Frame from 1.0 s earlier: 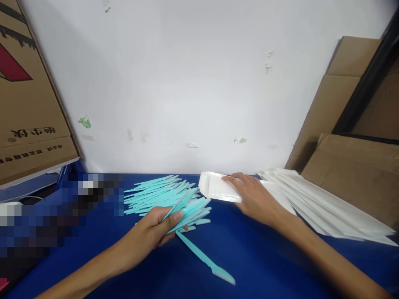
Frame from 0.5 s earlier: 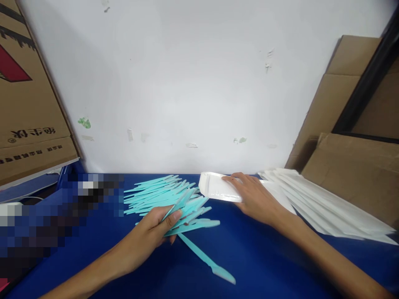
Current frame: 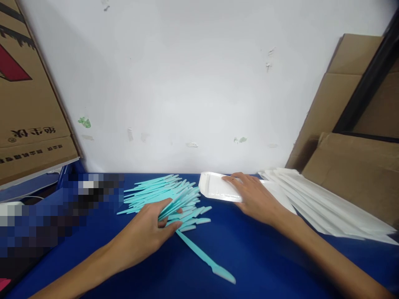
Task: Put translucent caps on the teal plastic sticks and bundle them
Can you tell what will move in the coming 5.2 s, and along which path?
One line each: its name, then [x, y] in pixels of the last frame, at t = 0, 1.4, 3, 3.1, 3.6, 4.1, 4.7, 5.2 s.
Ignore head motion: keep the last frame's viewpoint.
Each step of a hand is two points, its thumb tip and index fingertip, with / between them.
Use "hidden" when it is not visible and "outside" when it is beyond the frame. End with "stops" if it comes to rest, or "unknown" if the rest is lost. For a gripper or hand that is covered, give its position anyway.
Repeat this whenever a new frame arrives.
bunch of teal plastic sticks: [176, 206] [179, 219] [188, 235] [184, 227] [189, 240] [188, 250] [169, 211] [171, 214]
single teal plastic stick: [205, 257] [205, 257] [186, 264] [180, 246] [192, 264] [197, 271] hidden hidden
white bubble mailer: [240, 190] [241, 191] [240, 190] [239, 191] [228, 178] [199, 204] [230, 200] [229, 202]
left hand: [185, 221]/[180, 214] [173, 222]/[174, 221] [170, 248]/[188, 234] [166, 239]/[184, 222] [178, 247]/[193, 233] [181, 262]/[182, 253] [174, 213]/[165, 194] [166, 222]/[168, 202]
right hand: [237, 195]/[224, 180] [237, 196]/[225, 180] [236, 197]/[223, 180] [235, 196]/[223, 179] [224, 199]/[222, 173] [215, 222]/[204, 185] [237, 211]/[209, 189] [235, 213]/[207, 191]

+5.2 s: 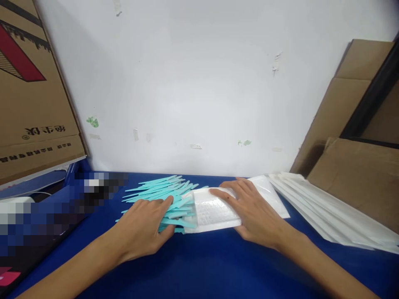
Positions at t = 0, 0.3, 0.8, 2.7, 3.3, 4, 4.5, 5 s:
bunch of teal plastic sticks: [176, 214] [178, 216] [179, 218] [195, 188] hidden hidden hidden hidden
white bubble mailer: [234, 205] [231, 208] [228, 214] [222, 194] [258, 190] [213, 249] [212, 257] [252, 222]
left hand: [171, 222]/[173, 203] [169, 225]/[173, 212] [171, 226]/[175, 209] [152, 230]/[168, 210] [162, 224]/[181, 205] [192, 213]/[186, 187] [194, 216]/[191, 210] [184, 204]/[187, 200]
right hand: [240, 217]/[212, 193] [236, 219]/[210, 197] [234, 227]/[205, 203] [231, 203]/[217, 183] [255, 175]/[232, 173] [222, 201]/[224, 176] [218, 202]/[214, 208] [248, 177]/[245, 182]

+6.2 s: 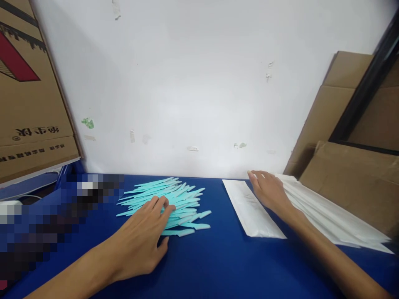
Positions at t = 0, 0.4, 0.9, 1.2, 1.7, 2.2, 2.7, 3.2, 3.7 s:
bunch of teal plastic sticks: [178, 224] [177, 225] [185, 222] [188, 232] [187, 217] [180, 222] stops
single teal plastic stick: hidden hidden [211, 224] [211, 250] [211, 250] [211, 250] [203, 250] [205, 237] [208, 235]
left hand: [167, 233]/[177, 214] [164, 234]/[169, 228] [157, 238]/[180, 227] [170, 245]/[185, 237] [192, 216]/[191, 233] [191, 215]/[190, 226] [189, 212]/[190, 227] [186, 212]/[192, 224] [189, 216]/[192, 225]
right hand: [251, 175]/[249, 175] [246, 176]/[244, 176] [225, 193]/[208, 186] [205, 214]/[191, 209] [203, 222]/[201, 198] [201, 254]/[205, 239] [199, 257]/[192, 253] [207, 245]/[197, 251] [211, 245]/[197, 252]

